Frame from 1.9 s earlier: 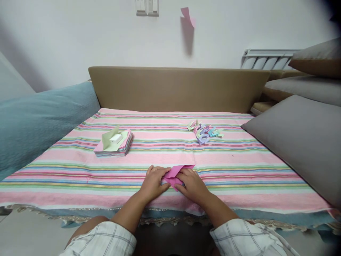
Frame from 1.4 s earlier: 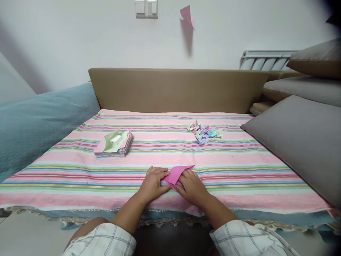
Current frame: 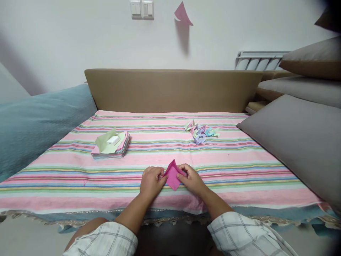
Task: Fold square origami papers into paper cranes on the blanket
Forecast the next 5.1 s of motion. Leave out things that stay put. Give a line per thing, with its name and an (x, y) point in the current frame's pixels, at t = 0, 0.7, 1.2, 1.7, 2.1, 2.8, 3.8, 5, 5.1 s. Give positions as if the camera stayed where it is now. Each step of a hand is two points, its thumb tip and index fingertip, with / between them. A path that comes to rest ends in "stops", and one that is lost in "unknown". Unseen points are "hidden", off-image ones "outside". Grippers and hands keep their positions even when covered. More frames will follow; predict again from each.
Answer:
left hand: (166, 176)/(165, 174) (166, 176)/(167, 163) (166, 177)/(172, 166) (170, 185)/(177, 172) (175, 193)/(178, 177) (175, 195)/(178, 178) (175, 195)/(178, 177) (175, 196)/(175, 177) (175, 196)/(176, 180)
right hand: (178, 174)/(177, 171) (178, 180)/(176, 171) (180, 189)/(175, 177) (188, 181)/(178, 179) (192, 176)/(185, 176) (180, 178)/(174, 170) (190, 179)/(182, 177) (186, 181)/(176, 178) (187, 181)/(177, 178)

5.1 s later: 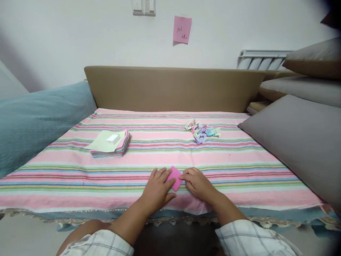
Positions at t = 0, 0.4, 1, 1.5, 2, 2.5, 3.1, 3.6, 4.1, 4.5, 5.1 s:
left hand: (175, 196)/(177, 180) (174, 189)/(177, 185) (168, 179)/(171, 180) (163, 180)/(167, 171) (165, 179)/(169, 170) (166, 178)/(168, 177) (168, 178)/(171, 175) (171, 179)/(172, 178) (171, 179)/(172, 177) (170, 177)/(173, 175) (170, 176)/(174, 173)
right hand: (187, 181)/(177, 178) (185, 181)/(179, 178) (181, 175)/(177, 173) (180, 176)/(177, 173) (182, 175)/(178, 172) (181, 178)/(178, 172) stops

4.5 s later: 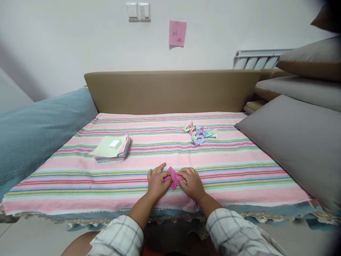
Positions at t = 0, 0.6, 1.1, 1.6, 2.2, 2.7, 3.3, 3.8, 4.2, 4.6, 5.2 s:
left hand: (170, 179)/(172, 177) (169, 178)/(173, 175) (170, 177)/(174, 172) (177, 189)/(175, 173) (178, 190)/(176, 180) (177, 188)/(176, 184) (177, 188)/(177, 180) (178, 188)/(177, 179) (177, 188)/(177, 179) (176, 187)/(177, 180) (176, 181)/(175, 176)
right hand: (179, 179)/(176, 174) (179, 179)/(176, 174) (179, 179)/(175, 174) (179, 178)/(176, 175) (180, 179)/(177, 175) (180, 179)/(177, 176) (180, 179)/(178, 176) (181, 179)/(180, 180) (182, 180)/(179, 180) (180, 180)/(178, 180) (185, 176)/(182, 169)

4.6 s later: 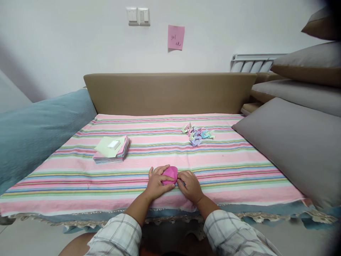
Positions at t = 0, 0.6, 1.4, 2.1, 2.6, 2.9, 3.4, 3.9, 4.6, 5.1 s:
left hand: (174, 187)/(175, 181) (174, 181)/(173, 176) (175, 180)/(173, 174) (168, 175)/(169, 171) (167, 176)/(170, 173) (176, 186)/(174, 176) (175, 183)/(176, 180) (174, 181)/(175, 181) (173, 180)/(172, 180) (172, 181)/(169, 183)
right hand: (178, 180)/(176, 180) (183, 176)/(180, 170) (178, 176)/(179, 170) (179, 176)/(180, 169) (179, 176)/(180, 169) (179, 176)/(180, 169) (182, 170)/(181, 169) (180, 171)/(180, 170) (180, 184)/(179, 180) (178, 178)/(181, 182)

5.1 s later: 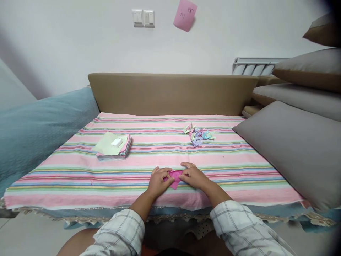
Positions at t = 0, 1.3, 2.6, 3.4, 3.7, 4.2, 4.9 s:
left hand: (174, 179)/(170, 181) (175, 184)/(172, 182) (171, 179)/(169, 181) (173, 180)/(170, 182) (173, 180)/(170, 182) (172, 179)/(167, 182) (166, 179)/(164, 182)

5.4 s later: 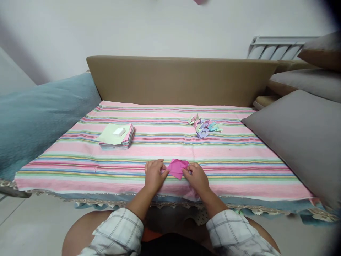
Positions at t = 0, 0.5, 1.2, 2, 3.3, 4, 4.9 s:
left hand: (168, 170)/(165, 171) (178, 184)/(184, 176) (182, 186)/(185, 173) stops
right hand: (184, 169)/(187, 174) (184, 168)/(187, 174) (183, 170)/(184, 166) (186, 165)/(188, 167) (188, 161)/(188, 169) (189, 162)/(190, 169) (187, 166)/(186, 164)

